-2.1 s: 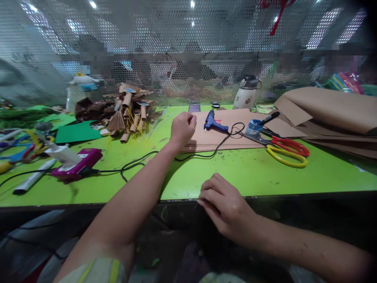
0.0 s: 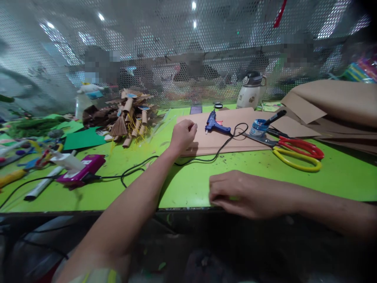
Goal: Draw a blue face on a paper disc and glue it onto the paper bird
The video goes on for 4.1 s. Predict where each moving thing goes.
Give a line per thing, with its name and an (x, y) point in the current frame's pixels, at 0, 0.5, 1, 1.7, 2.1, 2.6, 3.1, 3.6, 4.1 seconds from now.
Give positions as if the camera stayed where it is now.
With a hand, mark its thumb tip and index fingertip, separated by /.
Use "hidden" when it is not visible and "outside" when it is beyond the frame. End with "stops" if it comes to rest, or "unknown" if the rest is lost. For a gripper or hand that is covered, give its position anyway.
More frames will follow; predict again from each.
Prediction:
left hand: (199, 126)/(196, 122) (214, 138)/(211, 135) (214, 138)/(212, 135) (212, 140)/(208, 143) (214, 145)/(212, 147) (169, 135)/(166, 132) (143, 147)/(139, 144) stops

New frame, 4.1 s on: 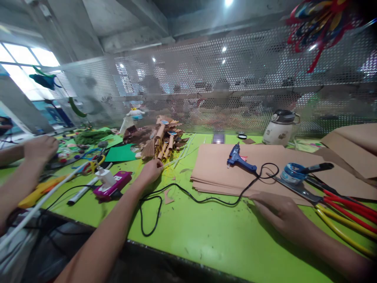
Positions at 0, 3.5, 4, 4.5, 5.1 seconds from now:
translucent hot glue stick: (178, 156) (172, 155) (173, 169) (174, 179) (183, 179)
left hand: (167, 167)/(164, 164) (154, 154)/(158, 156) unknown
right hand: (255, 203)/(246, 201) (181, 150)/(181, 145) (192, 178)/(197, 177) (189, 188)/(195, 195) (191, 187)/(194, 187)

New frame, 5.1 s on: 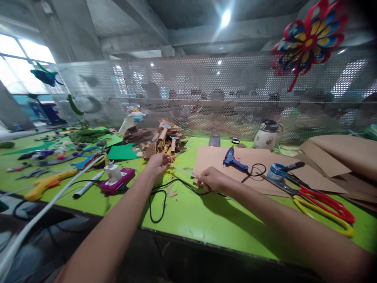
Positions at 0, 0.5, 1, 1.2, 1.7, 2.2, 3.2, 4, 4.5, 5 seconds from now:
translucent hot glue stick: (186, 175) (188, 188) (227, 177) (229, 174) (243, 170) (238, 172) (237, 177) (236, 175) (239, 174) (247, 178)
left hand: (167, 149)/(168, 151) (163, 148)/(164, 150) (164, 149)/(159, 147) (184, 150)/(181, 150) (222, 158)/(217, 161) (219, 163)/(217, 160) (219, 165)/(214, 168) (213, 161)/(212, 166) (227, 169)/(225, 171) (248, 164)/(246, 166)
right hand: (193, 182)/(195, 183) (196, 189)/(201, 193) (232, 184)/(237, 190) (251, 184)/(249, 190) (264, 182)/(262, 186) (259, 183)/(255, 186) (259, 190)/(253, 193) (261, 188)/(252, 193) (262, 187)/(257, 196) (255, 188)/(254, 193)

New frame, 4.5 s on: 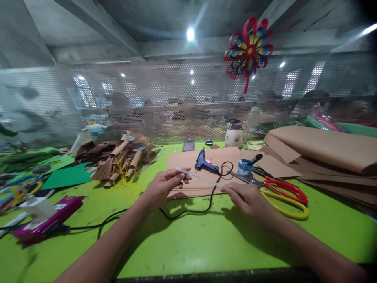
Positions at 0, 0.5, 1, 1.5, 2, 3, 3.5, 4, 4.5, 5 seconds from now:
scissors with red and yellow handles: (267, 187) (267, 187) (267, 187) (267, 187) (267, 187) (267, 187) (267, 187) (263, 186) (289, 198) (287, 212)
translucent hot glue stick: (203, 179) (211, 182) (207, 180) (204, 178) (187, 169) (183, 180) (162, 201) (173, 220) (182, 216) (190, 222)
left hand: (188, 177)/(189, 178) (206, 167)/(209, 169) (206, 168)/(210, 172) (191, 162)/(195, 164) (173, 155)/(176, 156) (165, 151)/(168, 153) (167, 150)/(171, 153) (201, 167)/(202, 171) (209, 175)/(203, 183) (223, 190)/(214, 196)
right hand: (227, 190)/(225, 200) (221, 191)/(222, 197) (222, 194)/(222, 199) (222, 189)/(222, 195) (223, 183)/(225, 190) (221, 201)/(223, 206) (240, 163)/(242, 177) (280, 199)/(261, 185) (293, 205)/(279, 196) (277, 235)/(260, 215)

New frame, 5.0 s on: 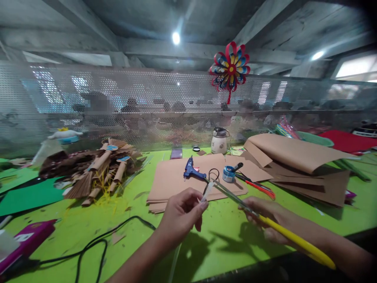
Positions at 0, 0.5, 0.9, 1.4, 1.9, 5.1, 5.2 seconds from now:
scissors with red and yellow handles: (262, 218) (249, 219) (248, 219) (247, 218) (250, 210) hidden (243, 212)
translucent hot glue stick: (184, 237) (183, 241) (182, 240) (183, 240) (184, 240) (181, 230) (182, 225)
left hand: (213, 204)/(204, 208) (214, 209)/(214, 209) (216, 210)/(217, 208) (213, 209)/(213, 209) (212, 210)/(213, 213) (170, 172)/(171, 172) (171, 171)/(172, 171)
right hand: (256, 238)/(243, 220) (242, 242)/(232, 216) (239, 237)/(233, 222) (235, 233)/(232, 221) (237, 219)/(238, 213) unknown

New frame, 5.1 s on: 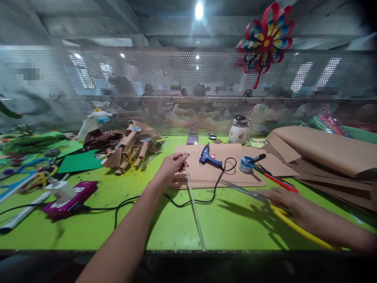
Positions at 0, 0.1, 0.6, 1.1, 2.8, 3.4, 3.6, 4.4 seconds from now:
scissors with red and yellow handles: hidden (260, 201) (225, 189) (221, 185) hidden (260, 196) stops
translucent hot glue stick: (194, 206) (196, 203) (198, 205) (198, 203) (174, 175) (170, 181) (165, 176) hidden
short translucent glue stick piece: hidden hidden hidden hidden (196, 238) (201, 232) (197, 203) hidden
left hand: (187, 155)/(188, 155) (188, 154)/(189, 154) (190, 153)/(191, 153) (190, 152)/(191, 153) (181, 149)/(180, 150) (183, 158)/(181, 157) (176, 148)/(172, 145) (172, 167)/(169, 162)

